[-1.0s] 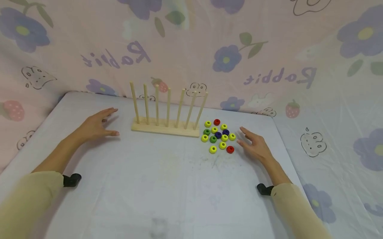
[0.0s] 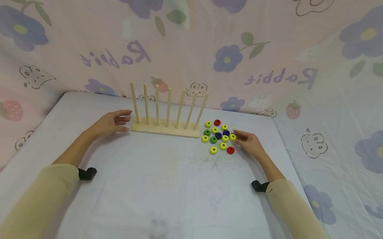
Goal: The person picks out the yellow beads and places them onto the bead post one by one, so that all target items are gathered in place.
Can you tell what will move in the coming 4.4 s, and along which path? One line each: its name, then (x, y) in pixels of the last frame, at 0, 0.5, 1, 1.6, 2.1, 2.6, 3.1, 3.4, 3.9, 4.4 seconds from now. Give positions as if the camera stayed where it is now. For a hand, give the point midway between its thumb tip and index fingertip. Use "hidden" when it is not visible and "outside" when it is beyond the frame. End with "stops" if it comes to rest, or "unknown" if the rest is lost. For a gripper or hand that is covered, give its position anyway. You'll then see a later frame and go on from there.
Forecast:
yellow bead: (233, 137) (232, 137) (233, 136) (233, 132) (234, 123) (232, 114) (228, 105) (222, 98) (215, 89) (205, 85)
right hand: (236, 136) (235, 135) (234, 136) (235, 132) (236, 122) (234, 114) (230, 105) (224, 99) (217, 89) (207, 84)

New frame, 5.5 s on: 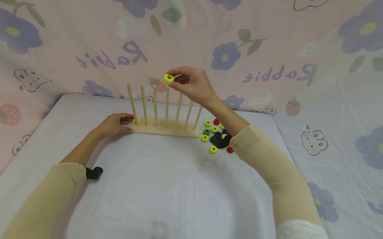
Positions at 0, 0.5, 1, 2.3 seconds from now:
yellow bead: (169, 79) (159, 78) (149, 78) (127, 80)
right hand: (169, 78) (159, 78) (148, 78) (127, 81)

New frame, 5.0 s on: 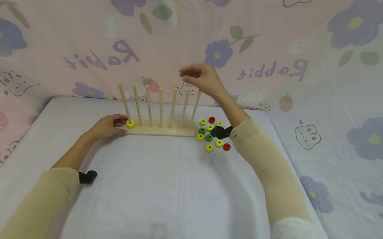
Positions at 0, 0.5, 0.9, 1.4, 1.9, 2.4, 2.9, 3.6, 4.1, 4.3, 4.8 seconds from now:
right hand: (183, 74) (203, 82) (211, 89) (219, 100) (220, 112) (223, 118) (224, 122) (218, 124) (218, 125) (218, 123) (222, 118)

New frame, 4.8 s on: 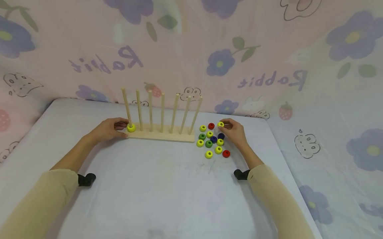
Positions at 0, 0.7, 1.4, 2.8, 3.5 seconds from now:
yellow bead: (221, 124) (222, 114) (217, 101) (187, 83) (165, 81)
right hand: (222, 124) (223, 113) (217, 101) (185, 83) (164, 81)

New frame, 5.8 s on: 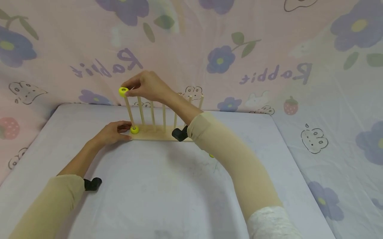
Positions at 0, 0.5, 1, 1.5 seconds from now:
yellow bead: (124, 91) (126, 101) (134, 127) (134, 127)
right hand: (123, 90) (125, 90) (125, 83) (137, 82)

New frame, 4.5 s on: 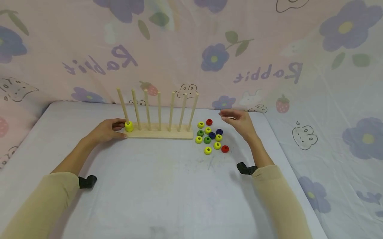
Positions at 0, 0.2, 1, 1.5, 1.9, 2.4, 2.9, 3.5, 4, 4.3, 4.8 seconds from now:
yellow bead: (219, 137) (219, 137) (219, 137) (219, 137) (219, 138) (219, 137) (222, 131) (221, 120) (217, 110) (214, 104) (208, 92)
right hand: (224, 115) (226, 120) (226, 136) (223, 138) (221, 139) (221, 137) (224, 132) (222, 120) (218, 110) (216, 104) (209, 92)

